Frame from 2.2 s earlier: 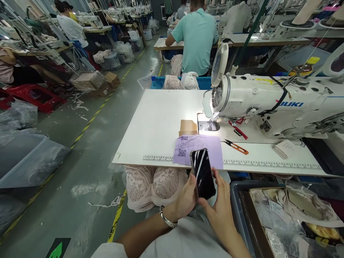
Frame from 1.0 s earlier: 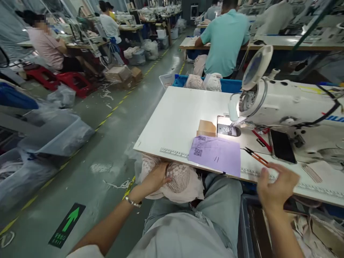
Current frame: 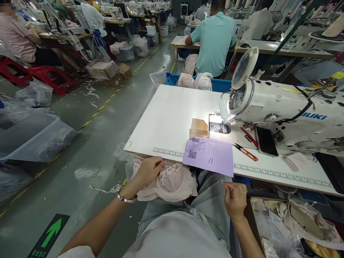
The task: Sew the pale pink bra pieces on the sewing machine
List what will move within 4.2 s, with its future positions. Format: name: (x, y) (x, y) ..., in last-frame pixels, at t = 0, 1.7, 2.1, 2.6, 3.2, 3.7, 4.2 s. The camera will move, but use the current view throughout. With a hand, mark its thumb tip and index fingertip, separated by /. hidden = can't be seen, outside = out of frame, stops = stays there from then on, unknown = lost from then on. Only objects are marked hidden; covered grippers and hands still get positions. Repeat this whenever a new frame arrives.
purple paper sheet with QR codes: (209, 156) hidden (87, 197) (67, 201) (32, 209) stops
clear plastic bag: (130, 166) (120, 163) (116, 182) (106, 187) (99, 182) (113, 177) (118, 181)
bundle of pale pink bra pieces: (164, 181) (170, 185) stops
left hand: (168, 164)/(166, 170) (134, 178)/(135, 181) (134, 187)/(135, 186) unknown

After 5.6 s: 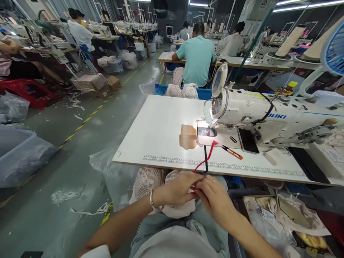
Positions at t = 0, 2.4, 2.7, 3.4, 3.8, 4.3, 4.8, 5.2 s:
bundle of pale pink bra pieces: (163, 192) hidden (151, 205) (157, 196) (159, 200) (160, 200) (157, 199) (152, 201)
red fabric tie strip: (203, 163) hidden (156, 217) (156, 193) (149, 194) (160, 209) (160, 195) (158, 200)

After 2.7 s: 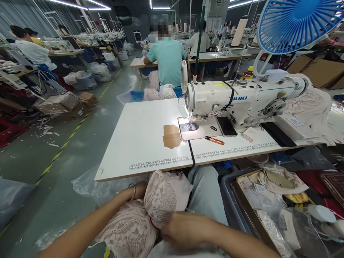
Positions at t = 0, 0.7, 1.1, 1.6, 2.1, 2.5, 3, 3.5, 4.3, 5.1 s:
bundle of pale pink bra pieces: (146, 215) (150, 204) (150, 206) (150, 207) (145, 207) (138, 212) stops
red fabric tie strip: (155, 225) (149, 201) (141, 204) (155, 216) (153, 202) (153, 208) (156, 213) (158, 205) (159, 210) (150, 215)
left hand: (158, 187)/(154, 188) (141, 195)/(148, 194) (141, 207)/(147, 210) (154, 204)/(150, 206) (149, 201)/(149, 205) (136, 184)/(138, 189) (135, 204)/(138, 214) (154, 195)/(157, 194) (157, 215)/(156, 216) (138, 205)/(133, 214)

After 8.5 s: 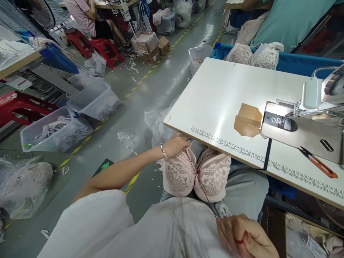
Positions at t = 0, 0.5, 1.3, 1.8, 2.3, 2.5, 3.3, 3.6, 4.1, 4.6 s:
bundle of pale pink bra pieces: (196, 173) (196, 173) (196, 173) (196, 173) (196, 173) (196, 173) (198, 172) (196, 170) (195, 192) (232, 126)
red fabric tie strip: (196, 174) (197, 174) (203, 179) (202, 177) (202, 176) (201, 175) (201, 166) stops
left hand: (181, 146)/(181, 151) (190, 149)/(188, 152) (201, 174)/(200, 175) (196, 183)/(194, 177) (198, 180)/(197, 177) (198, 170)/(200, 169) (166, 186)/(163, 194) (182, 166)/(188, 170) unknown
right hand: (245, 230)/(244, 249) (206, 196)/(208, 205) (206, 181)/(201, 180) (203, 180)/(199, 172) (197, 181)/(199, 178) (199, 178)/(200, 177) (189, 182)/(187, 169) (178, 154)/(188, 142) (219, 193)/(211, 167) (263, 38)/(290, 23)

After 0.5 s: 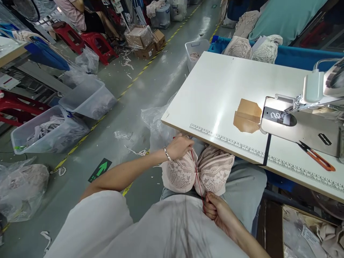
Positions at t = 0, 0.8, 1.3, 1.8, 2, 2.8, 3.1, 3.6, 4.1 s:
bundle of pale pink bra pieces: (197, 171) (197, 171) (197, 171) (197, 171) (197, 171) (198, 171) (196, 168) (196, 191) (232, 123)
red fabric tie strip: (197, 172) (203, 177) (202, 175) (202, 174) (201, 173) (201, 164) stops
left hand: (189, 147)/(188, 150) (201, 171)/(199, 173) (196, 181)/(194, 175) (198, 178)/(196, 175) (197, 168)/(199, 167) (166, 185)/(163, 193) (181, 164)/(188, 167) unknown
right hand: (206, 194)/(208, 202) (206, 179)/(201, 178) (203, 178)/(199, 170) (197, 179)/(199, 176) (199, 176)/(200, 175) (189, 181)/(187, 167) (177, 152)/(187, 140) (220, 191)/(211, 165) (266, 28)/(294, 12)

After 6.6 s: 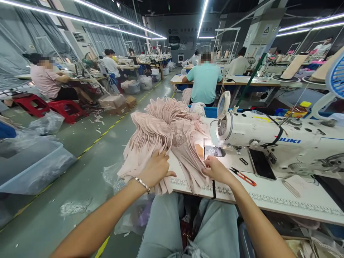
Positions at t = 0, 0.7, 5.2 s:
bundle of pale pink bra pieces: (164, 142) (167, 144) (187, 145)
left hand: (176, 173)/(166, 169) (200, 182)/(195, 179) (223, 188)/(229, 186)
right hand: (203, 169)/(205, 171) (214, 171)/(219, 174) unknown

